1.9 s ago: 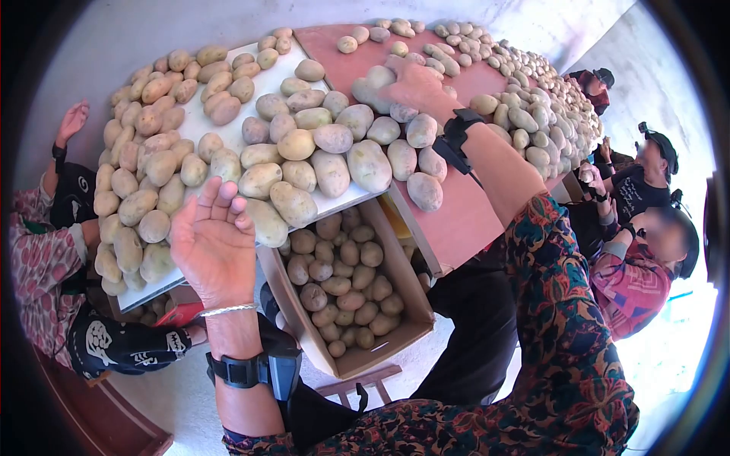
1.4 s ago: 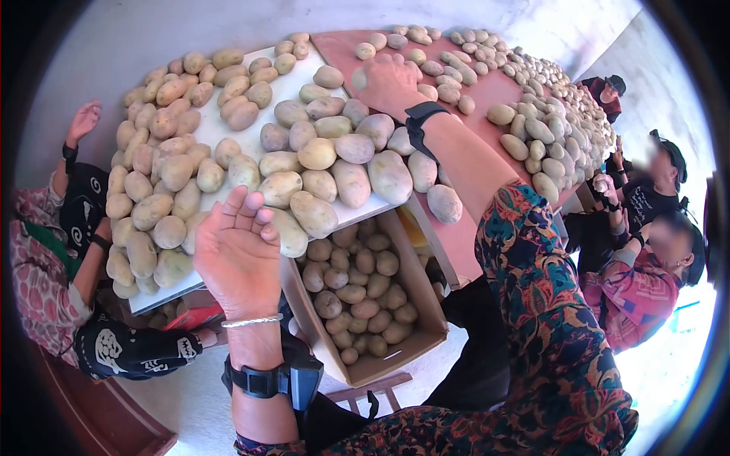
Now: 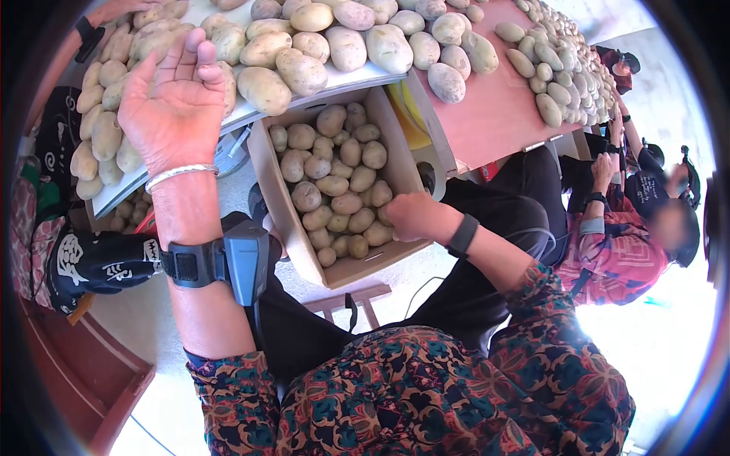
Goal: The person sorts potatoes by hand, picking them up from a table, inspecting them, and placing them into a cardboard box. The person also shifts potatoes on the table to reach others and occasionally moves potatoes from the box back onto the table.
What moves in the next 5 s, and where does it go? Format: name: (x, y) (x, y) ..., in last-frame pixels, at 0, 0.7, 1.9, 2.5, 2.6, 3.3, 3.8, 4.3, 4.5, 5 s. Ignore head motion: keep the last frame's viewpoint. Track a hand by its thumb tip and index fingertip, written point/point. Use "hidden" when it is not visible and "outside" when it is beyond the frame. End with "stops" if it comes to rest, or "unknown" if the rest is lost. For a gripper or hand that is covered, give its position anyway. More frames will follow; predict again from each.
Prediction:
pair of oval potatoes: hidden hidden hidden (325, 148) (325, 148) (335, 139) outside outside outside hidden
left hand: (148, 62)/(186, 36) (158, 56)/(197, 31) (155, 56)/(192, 33) (163, 50)/(201, 29) (161, 51)/(199, 29) (170, 42)/(204, 23) (221, 27)/(253, 19) (216, 28)/(249, 15) (213, 27)/(245, 16) (196, 30)/(230, 20)
right hand: (402, 223)/(401, 221) (346, 154)/(349, 136) (372, 125)/(376, 133) (314, 150)/(329, 146) (317, 151)/(328, 146) (337, 128)/(333, 134) outside outside outside outside

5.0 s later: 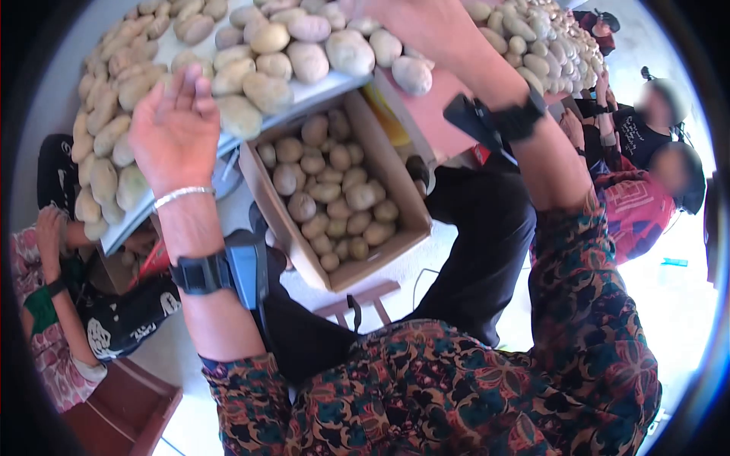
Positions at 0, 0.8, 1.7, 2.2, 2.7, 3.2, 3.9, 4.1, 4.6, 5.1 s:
large round pale potato: hidden hidden (356, 221) (345, 159) (308, 100) (217, 77) (397, 17) (389, 28) (385, 34) (385, 34)
yellowish tan potato: hidden hidden (371, 194) (358, 103) (381, 55) hidden hidden hidden hidden hidden
left hand: (156, 91)/(185, 73) (153, 91)/(186, 67) (150, 95)/(180, 74) (276, 85)/(301, 87) (281, 79)/(311, 70) (198, 81)/(204, 58) (353, 97)/(343, 36) (359, 93)/(350, 43) (370, 129)/(364, 101) (316, 196)/(315, 184)
right hand: (349, 13)/(349, 11) (353, 214)/(365, 193) (364, 240)/(360, 212) (358, 208)/(336, 132) (375, 89)/(356, 41) (361, 31)/(354, 2) (395, 41)/(418, 10) (393, 58)/(408, 28) (435, 42)/(456, 24) (484, 64)/(497, 48)

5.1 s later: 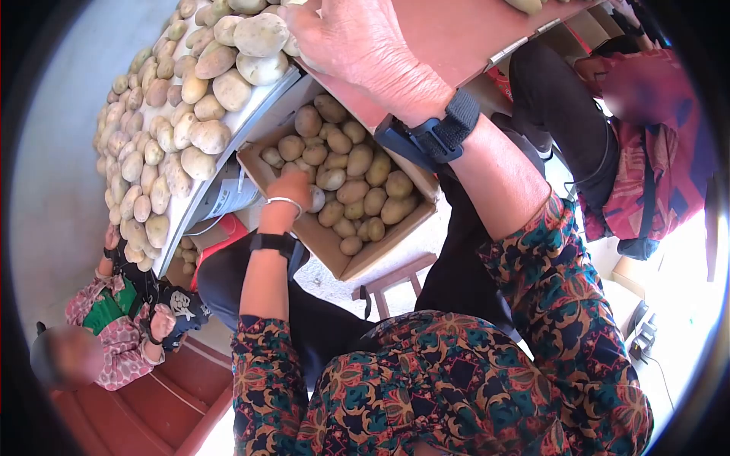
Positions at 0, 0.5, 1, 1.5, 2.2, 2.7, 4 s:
large pinkish potato: hidden hidden (311, 188) (268, 166) (186, 171) (166, 157) (165, 156)
left hand: (305, 191)/(306, 179) (323, 205)/(312, 188) (296, 187)/(298, 181) (241, 174)/(247, 146) (180, 166)/(176, 170) (152, 163)/(142, 167) (359, 205)/(349, 181)
right hand: (304, 8)/outside (302, 15)/outside outside (273, 183)/(274, 147) (263, 200)/(261, 167) (248, 91)/(252, 90) (275, 36)/(283, 51)

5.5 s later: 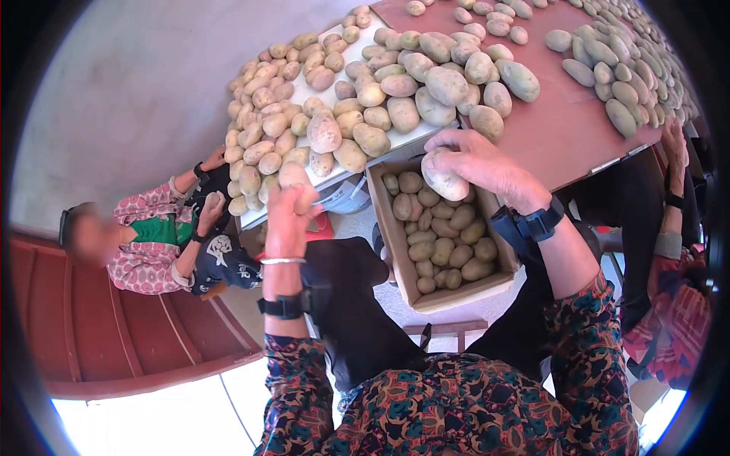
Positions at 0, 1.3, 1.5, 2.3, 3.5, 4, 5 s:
oval pale potato: (445, 174) (407, 173) (371, 184) (271, 196) stops
smooth pale yellow potato: hidden hidden hidden hidden hidden (448, 198) (389, 169)
round brownish potato: hidden hidden hidden hidden hidden (434, 197) (453, 156)
left hand: (298, 185)/(297, 175) (360, 198)/(330, 179) (370, 190)/(364, 180) (391, 203)/(388, 188) (463, 228)/(464, 202) (467, 228)/(458, 199) (403, 184)/(382, 147)
right hand: (432, 162)/(433, 155) (406, 159)/(399, 152) (393, 189)/(381, 160) (482, 118)/(463, 124) (540, 91)/(528, 107) (552, 87)/(537, 108) (445, 135)/(440, 150)

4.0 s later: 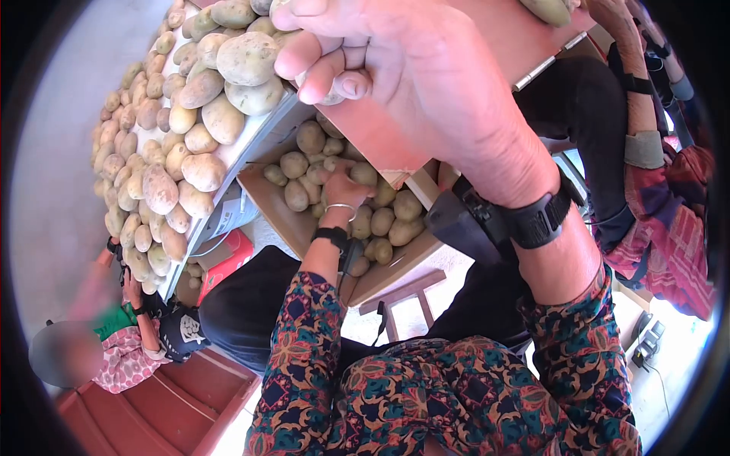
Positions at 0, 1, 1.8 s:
smooth pale yellow potato: (336, 168) (202, 219) (162, 153)
round brownish potato: (321, 173) (256, 168) (249, 131)
left hand: (371, 192)/(351, 162) (217, 237)/(191, 191) (182, 156)/(147, 141)
right hand: outside/(296, 40) (221, 157)/(245, 163) (228, 92)/(241, 126)

